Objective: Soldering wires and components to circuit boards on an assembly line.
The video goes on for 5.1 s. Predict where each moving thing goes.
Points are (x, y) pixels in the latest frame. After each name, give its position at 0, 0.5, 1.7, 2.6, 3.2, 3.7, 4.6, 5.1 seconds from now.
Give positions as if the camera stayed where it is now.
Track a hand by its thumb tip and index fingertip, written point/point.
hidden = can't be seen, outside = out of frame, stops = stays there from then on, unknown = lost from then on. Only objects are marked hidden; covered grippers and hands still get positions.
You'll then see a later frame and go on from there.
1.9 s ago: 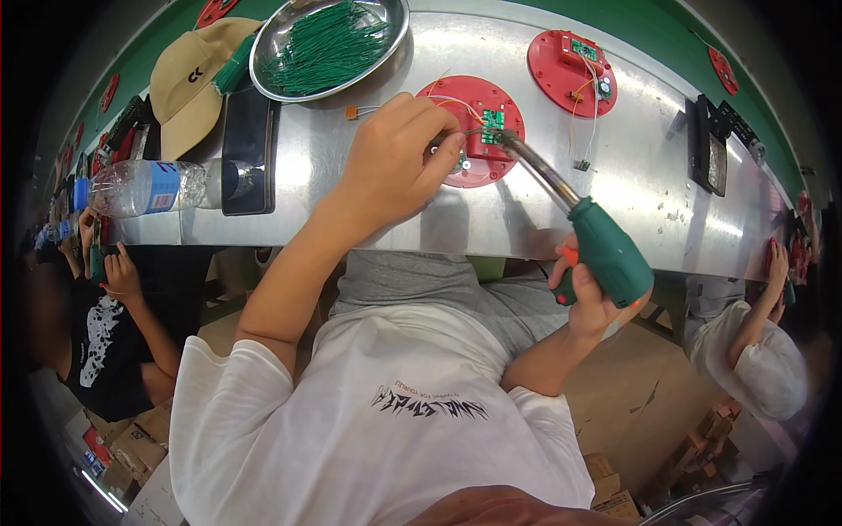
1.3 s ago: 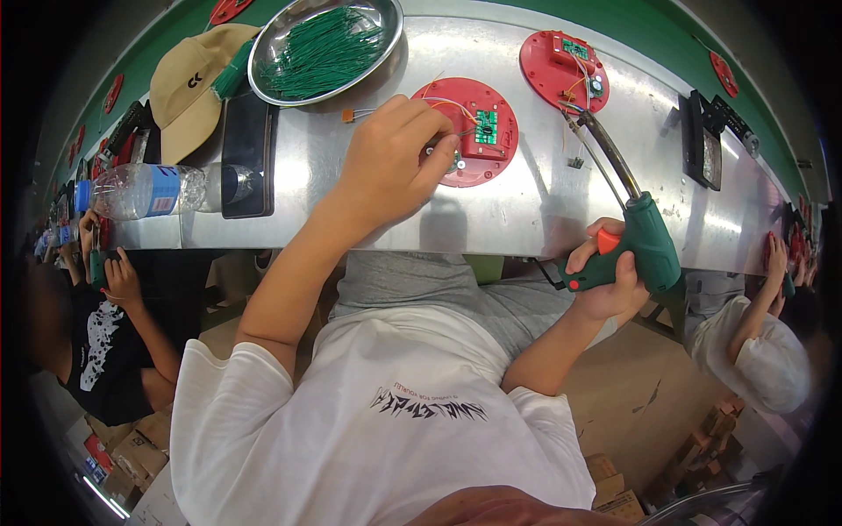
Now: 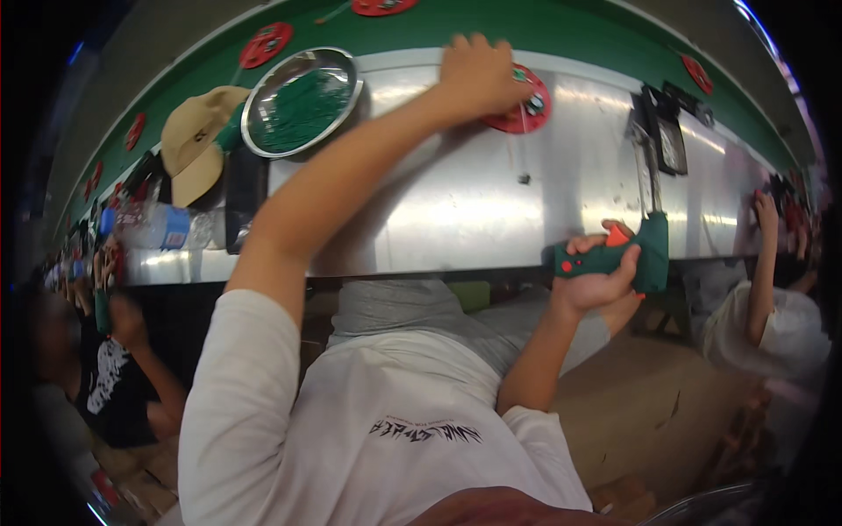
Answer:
green soldering gun: (647, 243) (648, 243) (610, 220) (615, 231) (619, 235) (621, 242) (527, 255) (516, 252)
red disc with circuit board: (513, 100) (402, 178) (375, 185) stops
short green wire: hidden hidden hidden hidden (307, 114) (330, 130) (385, 179) (390, 179)
left hand: (522, 86)/(496, 54) (391, 164)/(424, 142) (277, 80)/(274, 81) (309, 111)/(311, 112) (312, 118)/(315, 119) (329, 139)/(332, 138) (374, 194)/(370, 190) (379, 189)/(373, 190)
right hand: (640, 249)/(610, 221) (635, 247)/(610, 221) (595, 219)/(579, 208) (600, 231)/(590, 214) (602, 234)/(594, 218) (605, 242)/(595, 224) (505, 286)/(513, 245) (495, 281)/(498, 248)

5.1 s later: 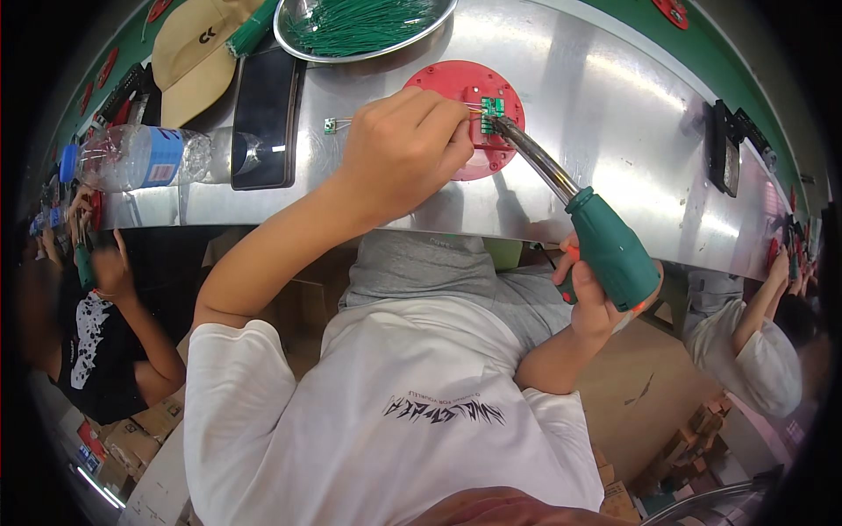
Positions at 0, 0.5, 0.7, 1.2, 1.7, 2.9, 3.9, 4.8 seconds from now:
green soldering gun: (603, 237) (615, 232) (647, 246) (642, 245) (617, 247) (604, 229) (702, 274) (700, 257)
red disc with circuit board: (464, 120) (464, 120) (464, 120) (464, 120) (464, 120) (498, 107) outside outside
red disc with circuit board: outside outside outside outside outside outside outside (729, 59)
right hand: (575, 262)/(582, 227) (591, 260)/(590, 225) (623, 269)/(620, 223) (617, 270)/(617, 218) (592, 273)/(602, 220) (571, 244)/(600, 218) (696, 264)/(692, 242) (695, 250)/(687, 230)

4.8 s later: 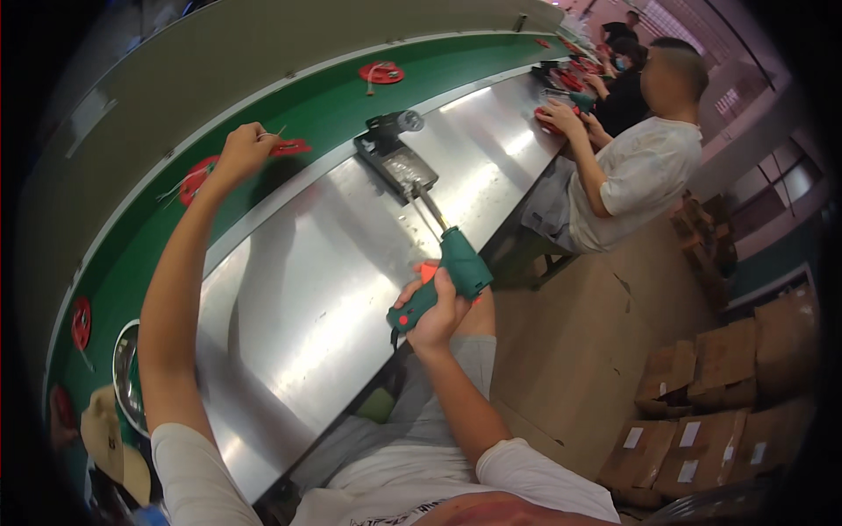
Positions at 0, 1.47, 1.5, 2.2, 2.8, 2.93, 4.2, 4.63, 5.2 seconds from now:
green soldering gun: (459, 262) (352, 340) (351, 339) (345, 321) (355, 232) (369, 264) (365, 274) (366, 274) (366, 329)
red disc with circuit board: (284, 147) (235, 403) stops
short green wire: hidden hidden hidden hidden hidden hidden hidden (163, 317) (231, 397)
left hand: (274, 134)/(263, 143) (237, 370)/(236, 370) (238, 370)/(237, 370) (243, 369)/(240, 370) (244, 373)/(240, 376) (241, 383)/(237, 385) (149, 326)/(147, 322) (162, 326)/(160, 328) (232, 404)/(226, 398)
right hand: (447, 268)/(429, 264) (356, 373)/(337, 342) (356, 373)/(337, 341) (354, 356)/(335, 321) (365, 274)/(341, 240) (372, 287)/(347, 267) (363, 292)/(346, 290) (364, 292)/(348, 292) (366, 362)/(343, 322)

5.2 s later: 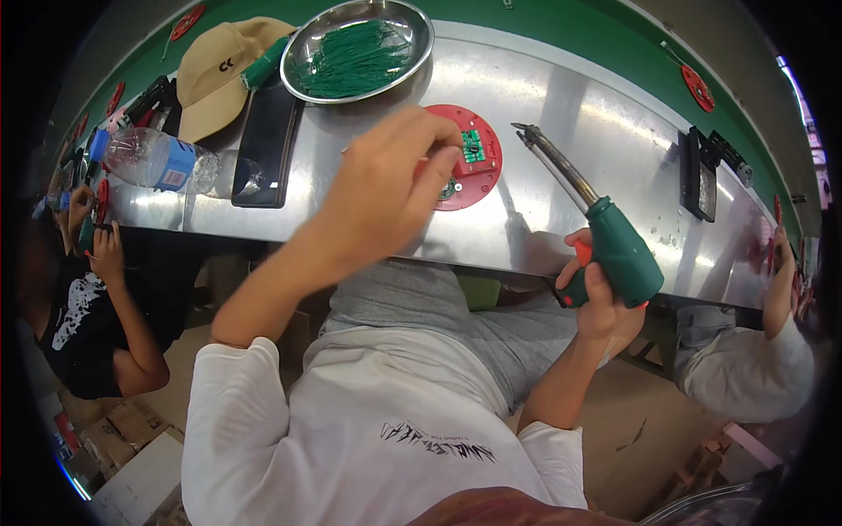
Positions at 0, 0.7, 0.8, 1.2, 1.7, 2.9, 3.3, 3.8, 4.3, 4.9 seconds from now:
green soldering gun: (617, 246) (582, 243) (585, 242) (622, 241) (609, 251) (655, 235) (686, 237) (689, 287) (671, 285) (678, 275)
red disc with circuit board: (450, 158) (450, 158) (450, 158) (450, 158) (450, 158) (450, 158) (464, 154) (583, 10) stops
red disc with circuit board: (626, 30) (626, 30) (626, 30) (626, 30) (626, 30) (626, 30) (626, 30) (626, 30) (632, 36) (531, 159)
left hand: (452, 154)/(451, 143) (450, 159)/(450, 150) (452, 158)/(451, 150) (455, 158)/(452, 151) (453, 164)/(452, 157) (454, 165)/(458, 156) (459, 176)/(471, 133) (600, 25)/(608, 8) (636, 31)/(626, 26) (541, 113)/(518, 121)
right hand: (593, 267)/(598, 218) (558, 273)/(564, 233) (559, 273)/(566, 233) (593, 266)/(597, 221) (581, 274)/(589, 236) (634, 251)/(629, 214) (674, 243)/(656, 222) (677, 279)/(670, 255) (661, 278)/(659, 255) (666, 266)/(659, 246)

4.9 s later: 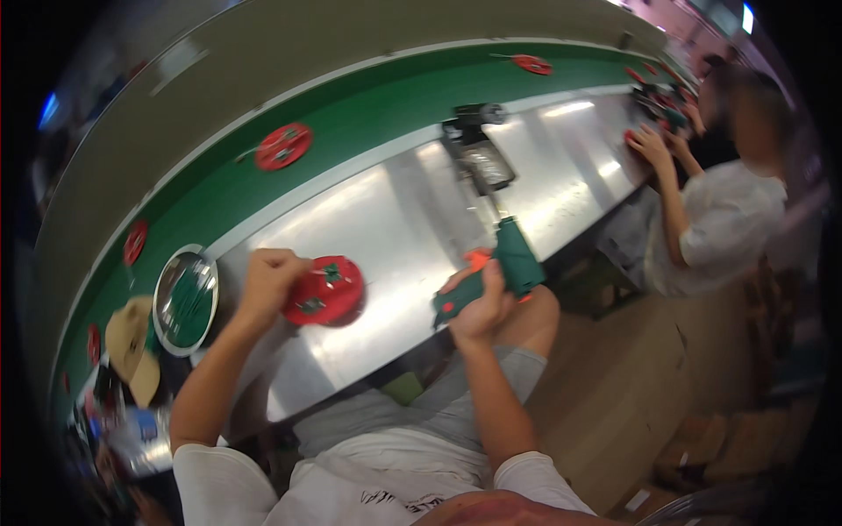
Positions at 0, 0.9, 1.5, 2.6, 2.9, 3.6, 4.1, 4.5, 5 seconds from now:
green soldering gun: (514, 255) (520, 224) (520, 224) (509, 226) (480, 261) (408, 342) (419, 328) (413, 340) (412, 346)
red disc with circuit board: (324, 291) (290, 332) stops
short green wire: hidden hidden (196, 275) (186, 276) (254, 340) (290, 330) stops
left hand: (304, 254)/(297, 273) (220, 288)/(219, 290) (194, 282)/(194, 276) (183, 286)/(183, 278) (249, 343)/(246, 337) (288, 340)/(283, 341) stops
right hand: (493, 262)/(479, 251) (508, 228)/(487, 230) (508, 229)/(485, 227) (501, 235)/(477, 230) (471, 281)/(451, 264) (405, 376)/(396, 345) (410, 363)/(405, 314) (404, 375)/(399, 326) (403, 382)/(399, 336)

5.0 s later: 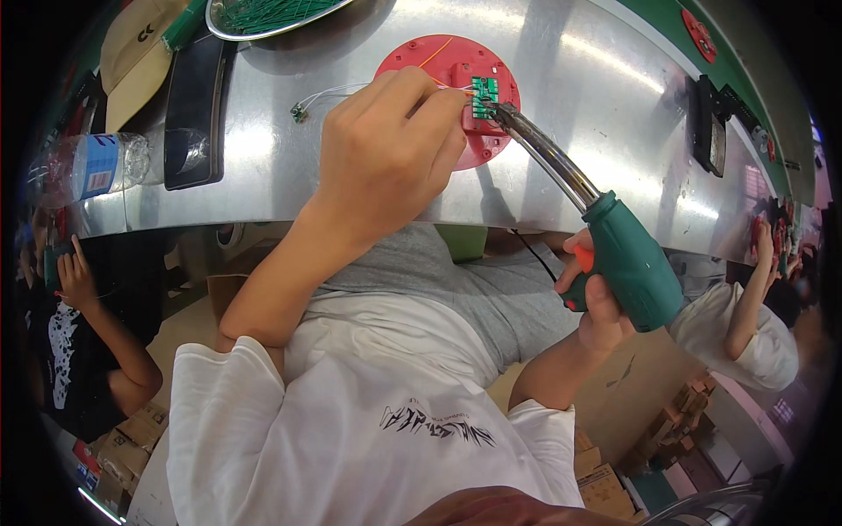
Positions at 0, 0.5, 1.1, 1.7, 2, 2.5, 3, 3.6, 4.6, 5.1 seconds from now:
green soldering gun: (625, 250) (630, 236) (689, 195) (698, 218) (686, 228) (676, 224) (662, 233) (687, 228) (689, 230) (681, 238)
red disc with circuit board: (449, 103) (449, 103) (449, 103) (486, 106) (517, 117) outside stops
red disc with circuit board: outside outside outside outside outside outside outside (477, 94) (459, 95) (459, 95)
short green wire: hidden hidden hidden hidden hidden hidden hidden hidden outside (453, 51)
left hand: (452, 117)/(452, 107) (450, 117)/(450, 110) (451, 117)/(460, 106) (442, 95)/(460, 45) (461, 113)/(498, 59) outside unknown
right hand: (590, 281)/(602, 220) (603, 267)/(600, 212) (682, 213)/(652, 180) (687, 222)/(664, 192) (674, 223)/(664, 196) (669, 218)/(650, 193) (655, 215)/(655, 196) (677, 225)/(659, 193) (680, 227)/(663, 195) (659, 244)/(659, 195)

